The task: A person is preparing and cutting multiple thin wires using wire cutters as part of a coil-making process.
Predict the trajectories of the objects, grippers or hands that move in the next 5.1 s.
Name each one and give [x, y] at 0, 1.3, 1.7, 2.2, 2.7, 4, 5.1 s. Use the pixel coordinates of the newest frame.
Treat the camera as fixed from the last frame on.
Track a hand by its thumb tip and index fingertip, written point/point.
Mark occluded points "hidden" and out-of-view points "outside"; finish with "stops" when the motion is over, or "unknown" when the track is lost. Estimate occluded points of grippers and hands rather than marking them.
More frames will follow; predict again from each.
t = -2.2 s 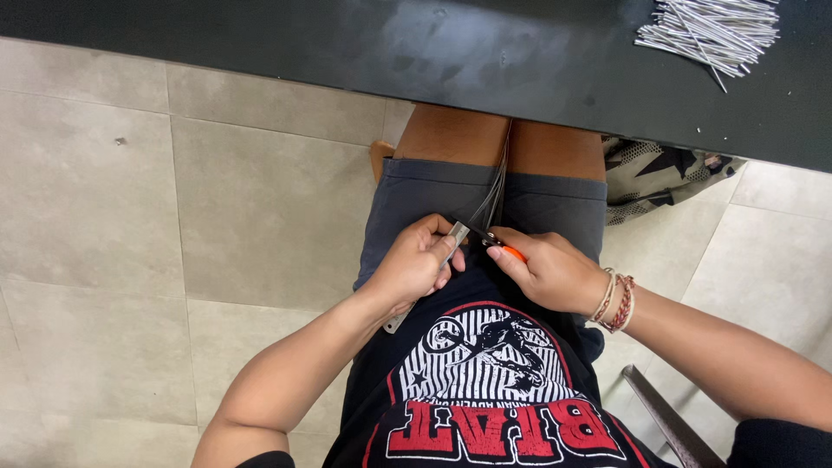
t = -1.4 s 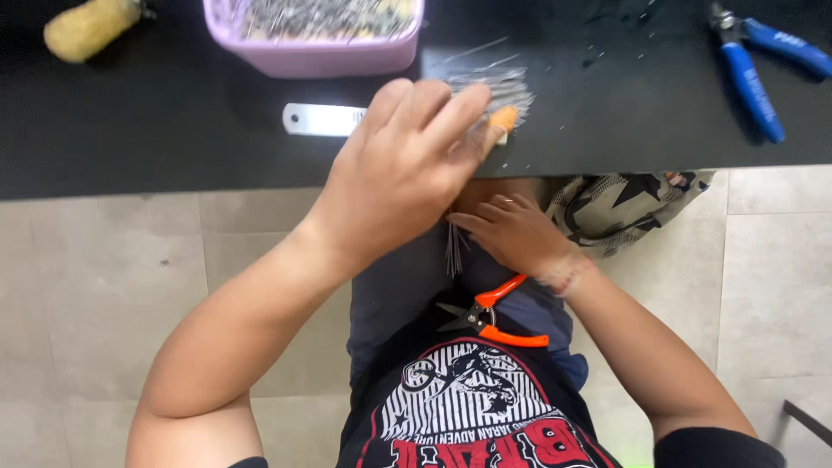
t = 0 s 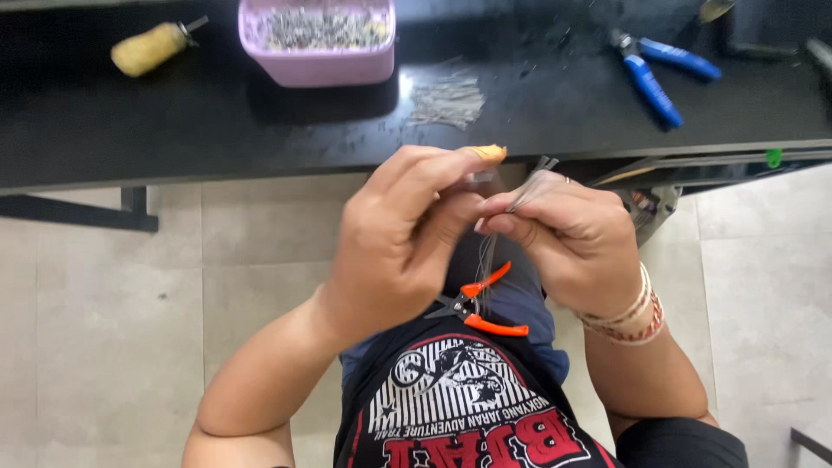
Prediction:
steel ruler with yellow tape: [455, 185] [537, 173] [479, 207] [498, 221] [505, 201] hidden [465, 312]
bundle of long thin wires: [501, 227] [537, 217] [546, 295] [556, 301] [557, 244] [477, 270] [589, 232]
left hand: [464, 193]/[492, 165] [470, 182]/[509, 159] [572, 230]/[611, 153] [603, 239]/[629, 173] [575, 207]/[570, 181] [453, 245]/[406, 318] [457, 316]/[465, 332]
right hand: [488, 223]/[507, 230] [541, 218]/[512, 204] [558, 220]/[536, 200] [585, 213]/[563, 238] [559, 212]/[539, 213] [499, 274]/[486, 270] [498, 309]/[490, 297]

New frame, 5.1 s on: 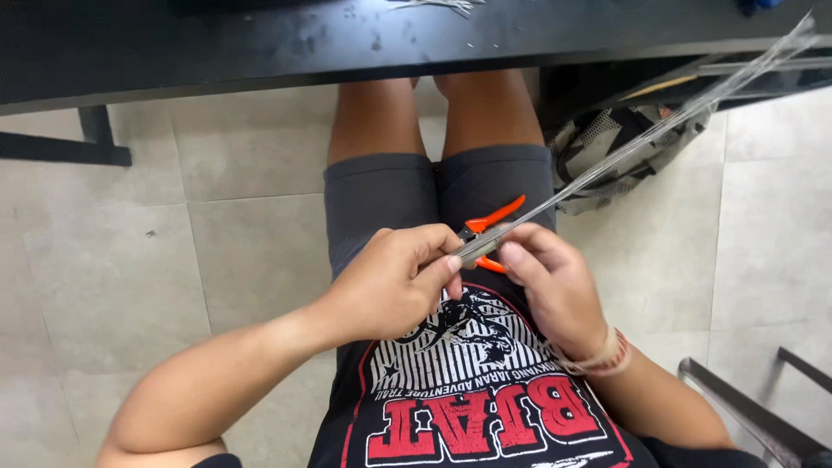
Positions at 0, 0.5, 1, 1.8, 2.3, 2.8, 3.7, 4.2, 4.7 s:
orange-handled wire snips: [486, 234] [486, 234] [475, 247] [526, 210] [455, 211] [451, 210] [455, 217] stops
steel ruler with yellow tape: [463, 257] [459, 255] [391, 252] [379, 265] [388, 263] stops
bundle of long thin wires: [624, 153] [575, 157] [418, 165] [418, 162] [426, 161] [427, 162] [427, 164] [427, 165] [428, 157]
left hand: [453, 263]/[463, 281] [470, 257]/[480, 221] [407, 203]/[409, 185] [401, 209]/[406, 210] [404, 212]/[413, 214] stops
right hand: [502, 251]/[494, 235] [496, 218]/[488, 235] [464, 245]/[477, 191] [543, 223]/[496, 182] [444, 218]/[438, 217] [437, 218]/[433, 217] [445, 225]/[440, 209] [444, 223]/[437, 206] [467, 235]/[450, 194]

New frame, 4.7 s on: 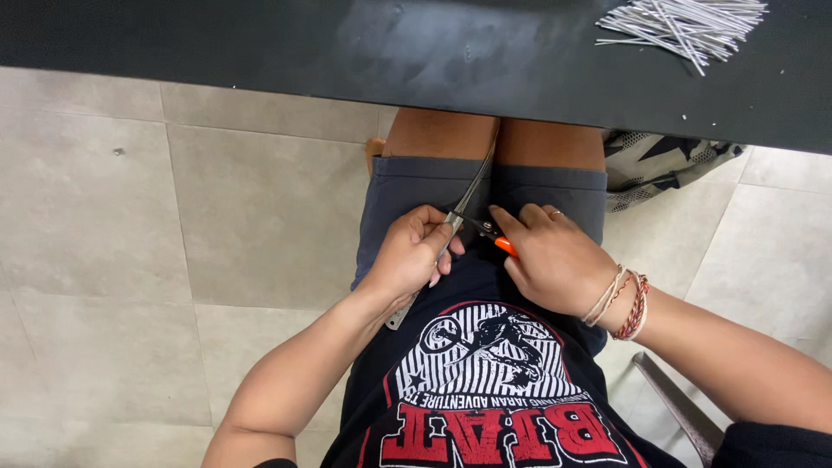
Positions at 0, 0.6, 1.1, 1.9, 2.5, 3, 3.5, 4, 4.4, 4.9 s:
orange-handled wire snips: [495, 238] [503, 243] [508, 236] [505, 243] [504, 243] [502, 246] [504, 248] [502, 249] [504, 253] [546, 276]
steel ruler with yellow tape: [424, 272] [426, 271] [429, 269] [429, 271] [428, 271] [427, 270] [429, 270] [433, 263] [441, 260] [432, 238]
bundle of long thin wires: [480, 174] [481, 178] [485, 175] [483, 181] [481, 184] [481, 182] [480, 183] [483, 182] [488, 185] [502, 190]
left hand: [448, 226]/[456, 227] [452, 227]/[460, 227] [453, 224]/[461, 225] [454, 230]/[461, 232] [452, 231]/[459, 231] [449, 231]/[456, 232] [449, 234]/[458, 235] [452, 234]/[459, 237] [456, 236]/[463, 240] [433, 238]/[441, 241]
right hand: [510, 259]/[496, 215] [519, 268]/[510, 223] [529, 262]/[491, 232] [510, 263]/[473, 238] [522, 271]/[489, 265] [522, 265]/[509, 266] [538, 271]/[495, 246] [528, 284]/[482, 261] [525, 291]/[480, 259] [566, 305]/[514, 261]

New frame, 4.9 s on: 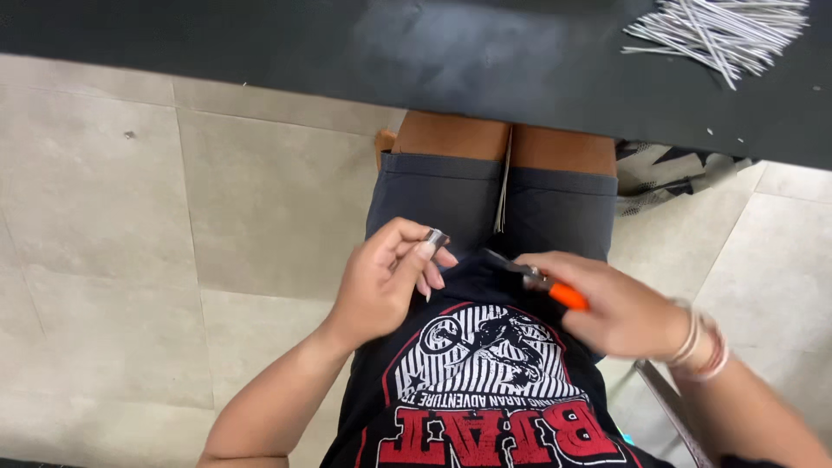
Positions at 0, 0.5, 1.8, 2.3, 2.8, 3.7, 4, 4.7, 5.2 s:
orange-handled wire snips: [543, 283] [508, 266] [530, 273] [530, 273] [530, 273] [530, 273] [530, 273] [573, 253] outside
steel ruler with yellow tape: [430, 244] [424, 199] outside outside stops
bundle of long thin wires: [503, 198] [503, 198] [487, 155] [725, 291] [791, 442] hidden hidden hidden hidden
left hand: [431, 244]/[438, 247] [427, 191]/[443, 179] outside [712, 314]/[737, 154] [710, 285]/[728, 254] [722, 369]/[725, 338] [694, 360]/[711, 335] [738, 458]/[730, 427] outside
right hand: [563, 312]/[511, 267] [521, 273]/[504, 257] [483, 161]/[469, 161] [606, 242]/[597, 230] [609, 264]/[610, 267] [760, 340]/[738, 291] [770, 346]/[757, 193] [558, 270]/[571, 222] outside

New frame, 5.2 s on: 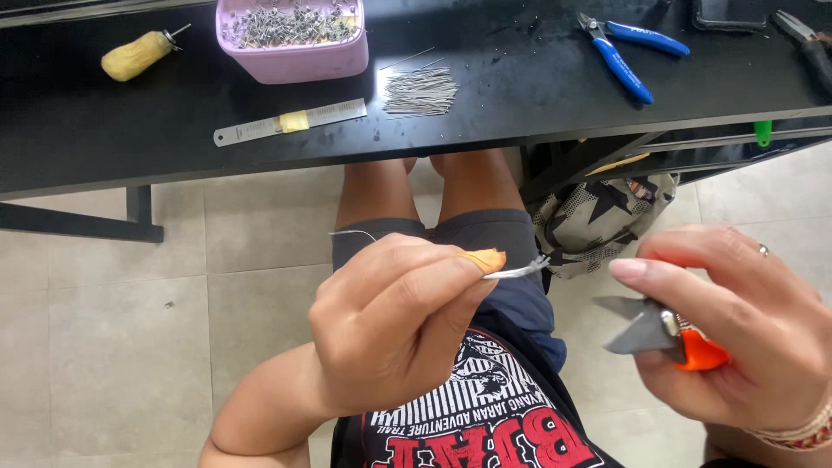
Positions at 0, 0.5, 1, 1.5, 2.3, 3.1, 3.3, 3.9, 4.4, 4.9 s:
orange-handled wire snips: [676, 333] [637, 312] [632, 309] [634, 314] [632, 307] [630, 310] [640, 309] [626, 317] [626, 320] [661, 320]
bundle of long thin wires: [455, 277] [424, 275] [421, 274] [418, 277] [422, 275] [421, 279] [433, 277] [431, 281] [428, 281] [443, 279]
right hand: [651, 320]/[632, 262] [606, 300]/[605, 245] [601, 301]/[601, 240] [609, 293]/[609, 247] [610, 294]/[601, 249] [613, 299]/[603, 255] [615, 303]/[613, 251] [604, 313]/[599, 254] [607, 312]/[600, 256] [630, 316]/[629, 253]

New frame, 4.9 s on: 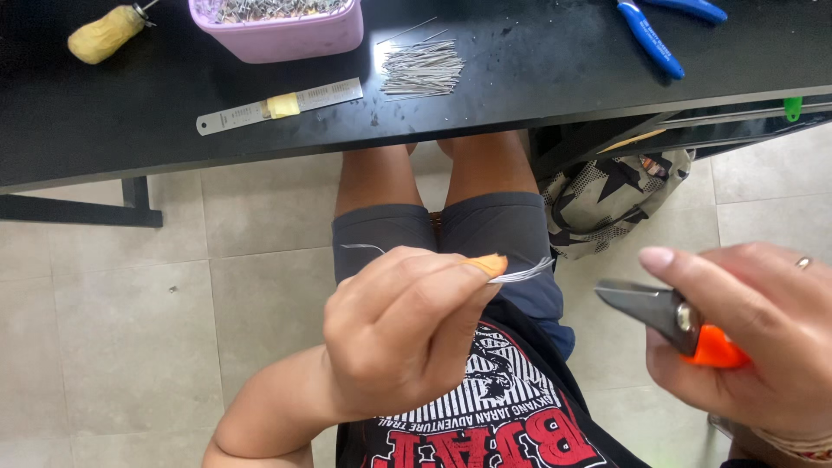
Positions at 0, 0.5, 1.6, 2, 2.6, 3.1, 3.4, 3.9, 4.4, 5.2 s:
orange-handled wire snips: [689, 325] [663, 317] [635, 330] [636, 331] [644, 339] [646, 326] [645, 325] [756, 319] [765, 336] [661, 348]
bundle of long thin wires: [449, 287] [466, 297] [459, 310] [458, 313] [456, 318] [463, 319] [457, 312] [491, 321] [505, 317] [455, 307]
left hand: [488, 285]/[488, 274] [490, 296]/[491, 286] [491, 299]/[484, 293] [490, 304]/[487, 297] [494, 310]/[487, 303] [485, 314]/[488, 304] [491, 313]/[496, 298] [524, 323]/[523, 306] [521, 316]/[521, 302] [486, 315]/[478, 304]
right hand: [651, 316]/[655, 250] [634, 310]/[628, 246] [606, 315]/[594, 268] [608, 312]/[599, 268] [608, 320]/[601, 276] [613, 309]/[606, 261] [606, 310]/[599, 260] [593, 337]/[693, 258] [588, 324]/[706, 264] [600, 328]/[625, 267]

